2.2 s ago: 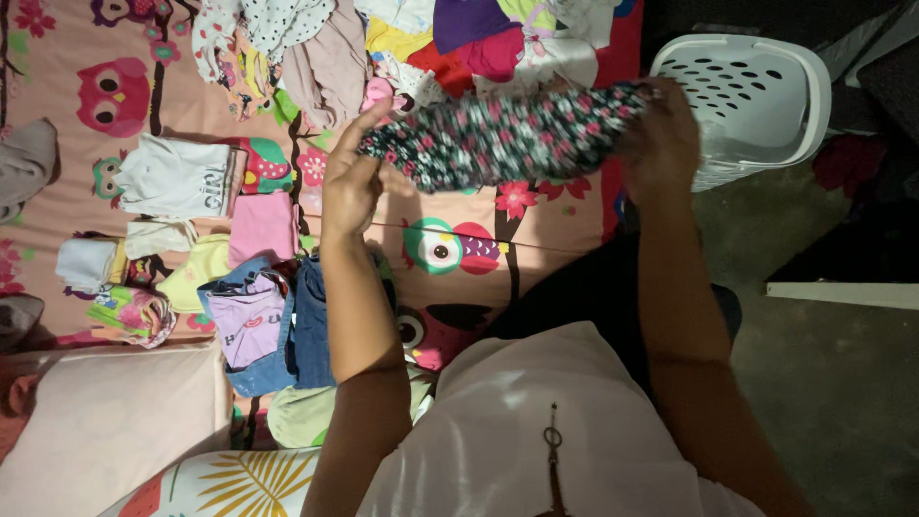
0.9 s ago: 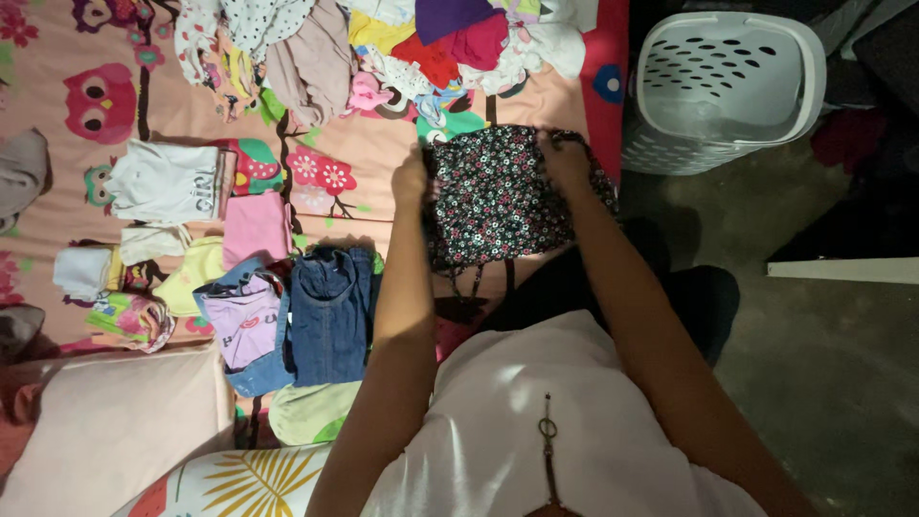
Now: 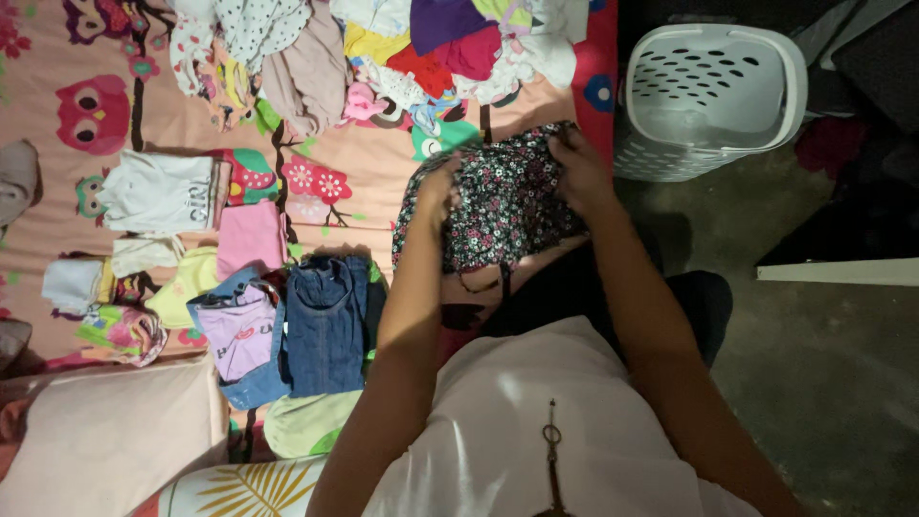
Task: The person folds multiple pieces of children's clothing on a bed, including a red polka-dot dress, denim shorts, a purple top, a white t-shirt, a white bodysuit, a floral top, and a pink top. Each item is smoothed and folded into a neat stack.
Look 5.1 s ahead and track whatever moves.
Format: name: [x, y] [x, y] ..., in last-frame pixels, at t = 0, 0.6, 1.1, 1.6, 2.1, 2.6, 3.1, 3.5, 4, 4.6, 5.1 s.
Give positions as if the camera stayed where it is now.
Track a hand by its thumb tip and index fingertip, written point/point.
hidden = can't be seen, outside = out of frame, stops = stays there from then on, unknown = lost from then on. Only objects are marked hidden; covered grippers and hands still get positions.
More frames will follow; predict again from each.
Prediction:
black floral top: [500, 201] [488, 141] [480, 146] [505, 205] [503, 198] [493, 194] [513, 174] [491, 155] [490, 163] [495, 201] [501, 171]
left hand: [458, 152]/[461, 158] [424, 137]/[424, 129] [404, 162]/[390, 175] [413, 151]/[404, 150] [450, 143]/[426, 145] [452, 138]/[451, 143] [482, 158]/[481, 151] [450, 142]/[450, 116] [460, 235]/[475, 226] [458, 261]/[479, 243] [468, 162]/[454, 153]
right hand: [552, 140]/[550, 129] [567, 102]/[571, 106] [590, 128]/[598, 137] [567, 121]/[582, 126] [544, 130]/[567, 117] [516, 145]/[529, 141] [515, 171]/[519, 115] [530, 156]/[526, 103] [541, 232]/[537, 209] [550, 258]/[530, 238] [528, 160]/[541, 154]

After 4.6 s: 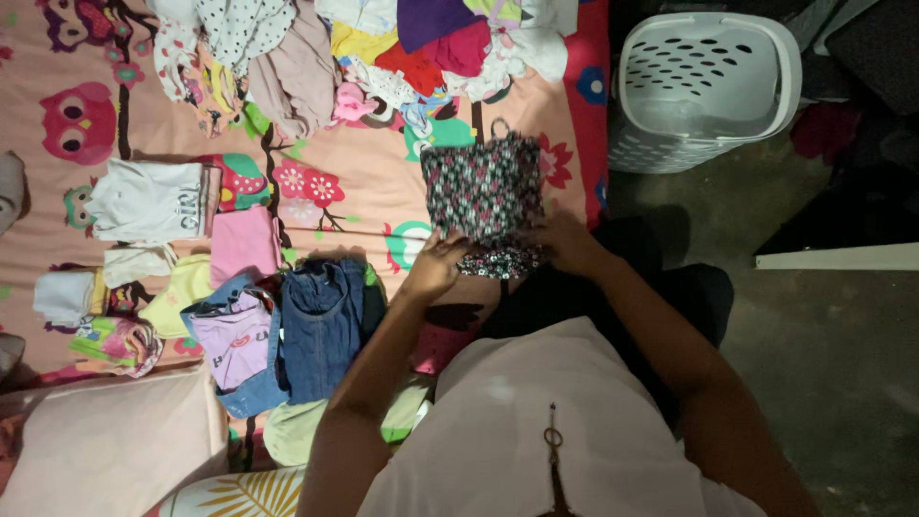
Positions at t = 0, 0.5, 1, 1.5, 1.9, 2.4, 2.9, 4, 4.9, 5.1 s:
black floral top: [485, 198] [490, 169] [476, 180] [403, 200] [224, 251] [215, 350] [231, 354] stops
purple shirt with blue lettering: [432, 20] [432, 20] [432, 20] [432, 20] [432, 20] [432, 20] [432, 20] [416, 24] [465, 192] [474, 201]
left hand: [451, 260]/[471, 241] [456, 160]/[442, 152] [477, 191]/[497, 122] [356, 203]/[363, 186] [204, 311]/[220, 295] [207, 395]/[206, 386] [175, 403]/[120, 435] [411, 61]/[396, 23] [424, 172]/[413, 160] [441, 198]/[419, 184]
right hand: [543, 254]/[521, 234] [516, 157]/[529, 150] [490, 178]/[485, 152] [509, 146]/[502, 133] [497, 194]/[491, 174] [500, 201]/[496, 180] [502, 198]/[498, 178] [517, 191]/[518, 168] [509, 175]/[513, 154] [516, 184]/[524, 165]

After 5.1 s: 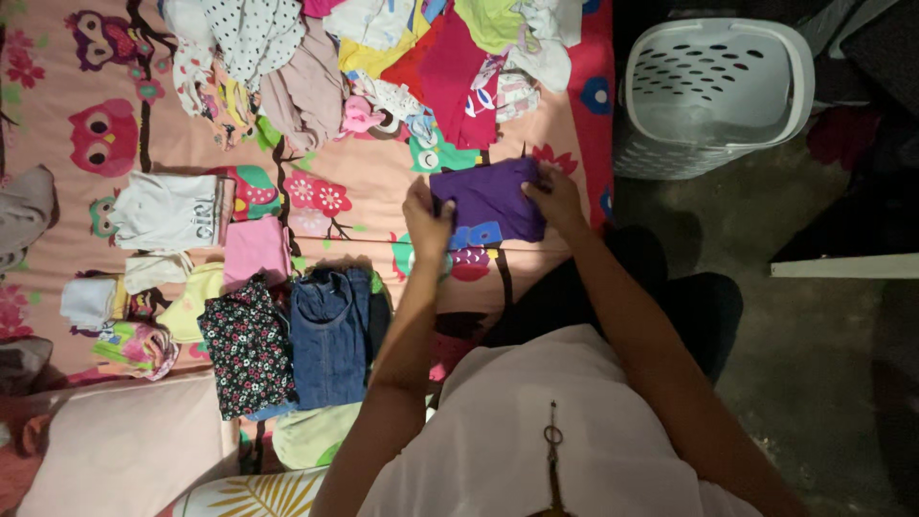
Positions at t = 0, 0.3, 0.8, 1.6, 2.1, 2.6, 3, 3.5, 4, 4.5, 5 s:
purple shirt with blue lettering: [485, 203] [478, 201] [483, 187] [486, 189] [510, 225] [483, 206] [475, 207] [474, 206] [326, 193] [157, 200] [164, 214]
left hand: [449, 197]/[428, 184] [512, 208]/[502, 194] [477, 222]/[464, 193] [460, 207]/[447, 198] [471, 248]/[488, 251] [451, 194]/[464, 190] [447, 180]/[449, 179] [476, 182]/[459, 163] [297, 170]/[281, 159] [102, 182]/[96, 188] [169, 203]/[130, 206]
right hand: [524, 184]/[533, 165] [524, 184]/[522, 171] [510, 180]/[504, 149] [539, 175]/[541, 162] [522, 220]/[540, 181] [520, 200]/[529, 174] [487, 230]/[484, 202] [483, 234]/[476, 201] [536, 209]/[539, 200] [531, 208]/[524, 200] [534, 198]/[522, 191]

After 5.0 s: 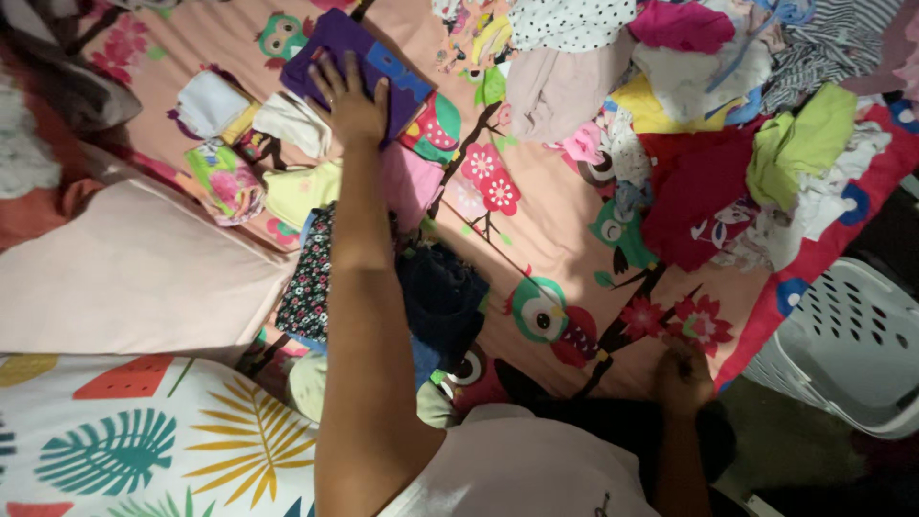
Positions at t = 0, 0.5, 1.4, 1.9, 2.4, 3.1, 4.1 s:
purple shirt with blue lettering: [356, 78] [358, 69] [340, 59] outside [349, 71] [341, 74] [341, 74]
white garment with black polka dots: [572, 22] [572, 22] [572, 22] [572, 22] [572, 22] [572, 22] [620, 282]
left hand: [381, 82]/[346, 55] [414, 111]/[391, 71] [389, 85]/[379, 64] [323, 4]/outside [427, 98]/[369, 76] [443, 60]/[415, 21] [635, 339]/[652, 329]
right hand: [680, 351]/[676, 337] [679, 356]/[678, 345] [679, 366]/[681, 352] [683, 364]/[683, 352] [684, 362]/[683, 350] [688, 360]/[688, 350] [682, 331]/[691, 322]

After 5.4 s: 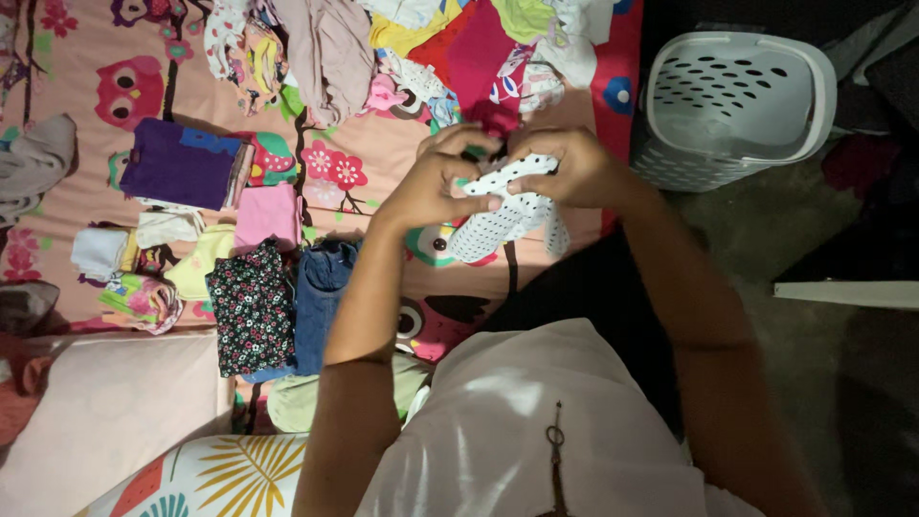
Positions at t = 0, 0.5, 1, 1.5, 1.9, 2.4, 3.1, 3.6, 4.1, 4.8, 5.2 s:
white garment with black polka dots: [505, 208] [569, 163] [532, 184] [529, 157] [501, 139] [500, 195] [487, 159] [493, 196] [495, 207] [492, 207] [490, 200]
left hand: [495, 211]/[476, 190] [459, 185]/[445, 167] [479, 187]/[480, 175] [441, 128]/[431, 92] [476, 104]/[481, 90] [443, 186]/[453, 145] [425, 136]/[432, 125] [476, 257]/[474, 239] [479, 273]/[475, 262] [462, 193]/[450, 182] [445, 192]/[443, 181]
right hand: [518, 189]/[515, 167] [580, 131]/[580, 114] [611, 133]/[609, 117] [620, 130]/[622, 108] [553, 140]/[545, 69] [534, 138]/[523, 120] [558, 110]/[558, 77] [554, 211]/[548, 193] [554, 203]/[564, 185] [542, 188]/[561, 160] [543, 183]/[554, 162]

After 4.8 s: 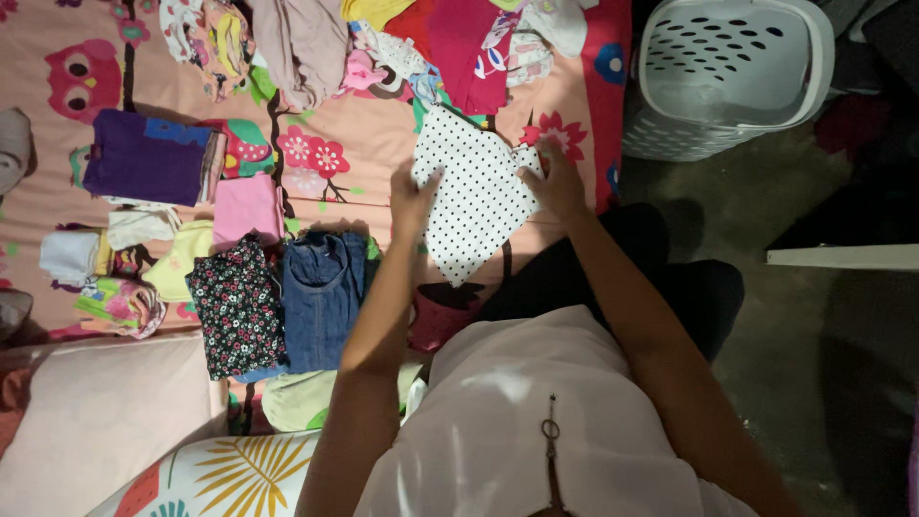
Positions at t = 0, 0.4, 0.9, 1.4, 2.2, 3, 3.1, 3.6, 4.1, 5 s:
white garment with black polka dots: [470, 192] [467, 187] [471, 187] [465, 170] [468, 162] [470, 160] [467, 159] [502, 171] [475, 161] [446, 171]
left hand: [437, 179]/[424, 168] [420, 179]/[416, 166] [457, 286]/[463, 247] [435, 206]/[429, 203] [441, 165]/[427, 162] [502, 193]/[494, 160] [502, 195]/[494, 160] [543, 232]/[524, 178] [469, 194]/[466, 189] [438, 180]/[421, 146]
right hand: [521, 170]/[540, 140] [521, 165]/[532, 143] [516, 238]/[500, 220] [511, 206]/[511, 194] [512, 184]/[518, 177] [521, 180]/[551, 139] [521, 176]/[551, 137] [549, 185]/[577, 151] [476, 187]/[468, 167] [519, 172]/[522, 153]

